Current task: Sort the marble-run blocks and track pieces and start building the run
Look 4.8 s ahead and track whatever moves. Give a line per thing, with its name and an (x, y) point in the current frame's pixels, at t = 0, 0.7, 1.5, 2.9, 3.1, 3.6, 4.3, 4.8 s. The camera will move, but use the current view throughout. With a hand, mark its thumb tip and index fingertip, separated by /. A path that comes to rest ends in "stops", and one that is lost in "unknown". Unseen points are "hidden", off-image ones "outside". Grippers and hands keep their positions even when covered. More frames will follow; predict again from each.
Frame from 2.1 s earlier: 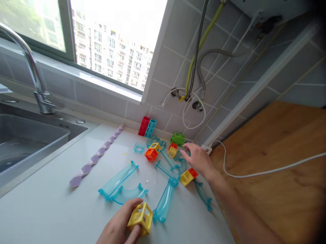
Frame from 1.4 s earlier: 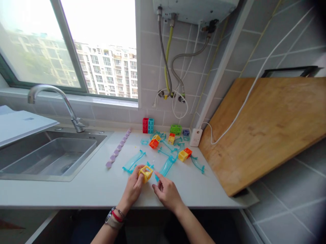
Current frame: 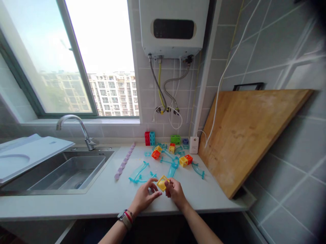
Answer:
yellow cube block: (162, 184) (171, 178) (176, 177) (155, 167) (151, 165) (154, 166) (157, 170) (157, 170)
yellow cube block: (183, 161) (183, 161) (183, 161) (183, 161) (183, 161) (184, 165) (187, 162) (191, 161)
left hand: (162, 192)/(159, 183) (161, 191)/(159, 193) (158, 190)/(158, 193) (156, 169)/(152, 165) (151, 165)/(152, 164) (153, 165)/(157, 165) (156, 168)/(159, 169) (156, 168)/(159, 169)
right hand: (166, 181)/(165, 186) (181, 173)/(171, 187) (184, 173)/(171, 185) (172, 179)/(171, 179) (180, 167)/(181, 163) (181, 166)/(185, 166) (188, 162)/(190, 165) (194, 160)/(192, 160)

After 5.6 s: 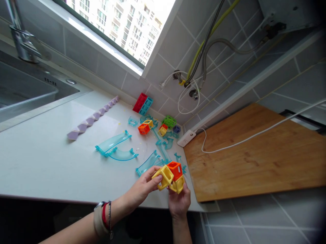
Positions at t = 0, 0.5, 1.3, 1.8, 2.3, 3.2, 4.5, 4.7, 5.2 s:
yellow cube block: (163, 177) (162, 184) (165, 194) (139, 161) (144, 160) (140, 152) (143, 158) (145, 160) (142, 165)
yellow cube block: (177, 184) (173, 182) (172, 183) (171, 184) (172, 183) (158, 164) (154, 172) (153, 177) (154, 174)
orange cube block: (175, 170) (168, 169) (161, 173) (136, 147) (139, 153) stops
left hand: (164, 175)/(165, 173) (165, 185)/(165, 176) (168, 202)/(170, 188) (143, 167)/(141, 154) (146, 163)/(145, 153) (144, 149)/(146, 148) (146, 165)/(146, 154) (148, 168)/(150, 157) (147, 176)/(140, 166)
right hand: (184, 181)/(177, 176) (173, 183)/(173, 174) (164, 184)/(165, 173) (177, 180)/(172, 174) (178, 178)/(172, 173) (162, 163)/(165, 160) (157, 160)/(150, 157) (155, 163)/(146, 157) (155, 160)/(147, 157)

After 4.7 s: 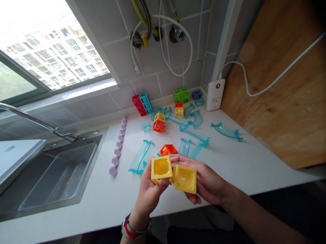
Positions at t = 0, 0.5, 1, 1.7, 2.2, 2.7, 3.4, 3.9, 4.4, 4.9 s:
yellow cube block: (161, 169) (161, 176) (158, 171) (160, 170) (142, 165) (119, 168) (139, 168) (163, 165) (163, 162) (160, 149)
yellow cube block: (185, 179) (185, 174) (179, 168) (177, 169) (157, 163) (133, 167) (153, 174) (180, 174) (180, 170) (171, 156)
yellow cube block: (160, 118) (160, 118) (160, 118) (160, 118) (160, 118) (160, 118) (165, 129) (172, 141) (177, 132) (182, 125)
orange cube block: (158, 125) (158, 125) (158, 125) (158, 125) (158, 125) (159, 127) (167, 141) (168, 161) (166, 160) (161, 152)
left hand: (167, 179)/(169, 159) (172, 188)/(161, 177) (172, 182)/(156, 161) (174, 177)/(170, 163) (151, 170)/(149, 158) (121, 168)/(127, 161) (146, 175)/(145, 156) (177, 174)/(174, 158) (175, 169)/(171, 152) (171, 154)/(164, 148)
right hand: (179, 162)/(167, 160) (178, 158)/(168, 159) (188, 150)/(170, 154) (176, 168)/(174, 157) (186, 154)/(181, 148) (150, 127)/(152, 121) (160, 141)/(165, 133) (170, 142)/(170, 133) unknown

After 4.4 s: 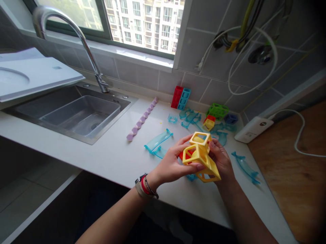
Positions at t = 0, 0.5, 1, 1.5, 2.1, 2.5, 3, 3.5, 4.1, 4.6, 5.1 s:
yellow cube block: (193, 156) (191, 144) (188, 141) (180, 136) (171, 131) (178, 133) (184, 136) (182, 135) stops
yellow cube block: (208, 172) (199, 156) (196, 149) (192, 142) (185, 139) (191, 144) (195, 150) (193, 149) stops
yellow cube block: (203, 139) (210, 135) (208, 136) (212, 138) (212, 138) (209, 138) (205, 140) (204, 138) stops
orange cube block: (185, 156) (181, 146) (180, 144) hidden hidden hidden hidden hidden hidden hidden hidden
left hand: (205, 169)/(205, 153) (201, 154)/(194, 145) (197, 148)/(190, 141) (192, 140)/(183, 131) (172, 126)/(175, 127) (187, 133)/(181, 130) (199, 145)/(187, 133) (197, 144)/(185, 132) (196, 142)/(185, 133) (193, 140)/(185, 132) (194, 142)/(185, 133)

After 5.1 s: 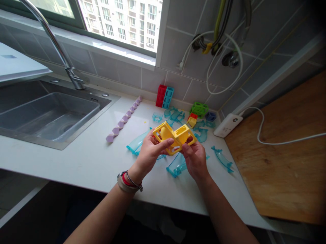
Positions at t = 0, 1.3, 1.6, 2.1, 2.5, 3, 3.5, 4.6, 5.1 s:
yellow cube block: (163, 133) (163, 133) (164, 135) (164, 143) (163, 139) (162, 133) (144, 125) (147, 127) (155, 129)
yellow cube block: (174, 146) (174, 146) hidden hidden hidden (171, 143) (154, 136) (156, 139) (162, 141)
yellow cube block: (185, 136) (184, 135) (188, 134) (191, 143) (189, 139) (184, 138) (162, 123) (167, 128) (174, 132)
yellow cube block: (192, 121) (192, 121) (192, 121) (192, 121) (192, 121) (192, 121) (192, 121) (209, 124) (211, 126)
orange cube block: (194, 117) (194, 117) (194, 117) (194, 117) (194, 117) (194, 117) (194, 117) (209, 115) (215, 116)
left hand: (175, 140)/(167, 132) (176, 141)/(169, 131) (179, 150)/(173, 132) (179, 159)/(175, 136) (178, 154)/(173, 135) (176, 144)/(166, 129) (151, 125)/(159, 123) (156, 127)/(162, 126) (165, 131)/(166, 129)
right hand: (183, 144)/(182, 137) (180, 145)/(180, 138) (179, 148)/(181, 137) (182, 157)/(183, 137) (186, 156)/(183, 138) (179, 152)/(178, 140) (199, 122)/(197, 121) (217, 124)/(213, 129) (218, 127)/(216, 133)

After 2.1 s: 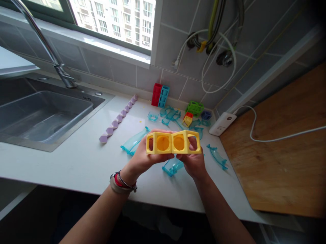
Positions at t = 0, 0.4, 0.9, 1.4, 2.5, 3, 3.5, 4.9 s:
yellow cube block: (159, 143) (157, 139) (156, 133) (138, 124) (142, 126) (149, 129) (161, 133) (166, 138)
yellow cube block: hidden hidden (166, 143) (148, 135) (151, 139) (157, 141) (164, 149) (166, 153)
yellow cube block: (185, 142) (184, 138) (178, 137) (157, 123) (161, 128) (169, 132) (179, 143) (179, 153)
yellow cube block: (187, 121) (187, 121) (187, 121) (187, 121) (204, 123) (206, 125) (213, 123) (181, 138)
orange cube block: (189, 115) (189, 115) (189, 115) (189, 115) (204, 114) (209, 115) (221, 113) (181, 125)
left hand: (174, 159)/(170, 135) (173, 153)/(168, 134) (171, 144)/(161, 128) (145, 124)/(153, 123) (150, 127)/(157, 126) (159, 130)/(161, 128) (172, 140)/(169, 136) (175, 146)/(168, 131)
right hand: (177, 156)/(178, 136) (180, 155)/(178, 138) (173, 152)/(173, 139) (194, 121)/(192, 120) (211, 122)/(208, 127) (213, 125)/(211, 132) (219, 126)/(216, 128) (193, 133)/(179, 132)

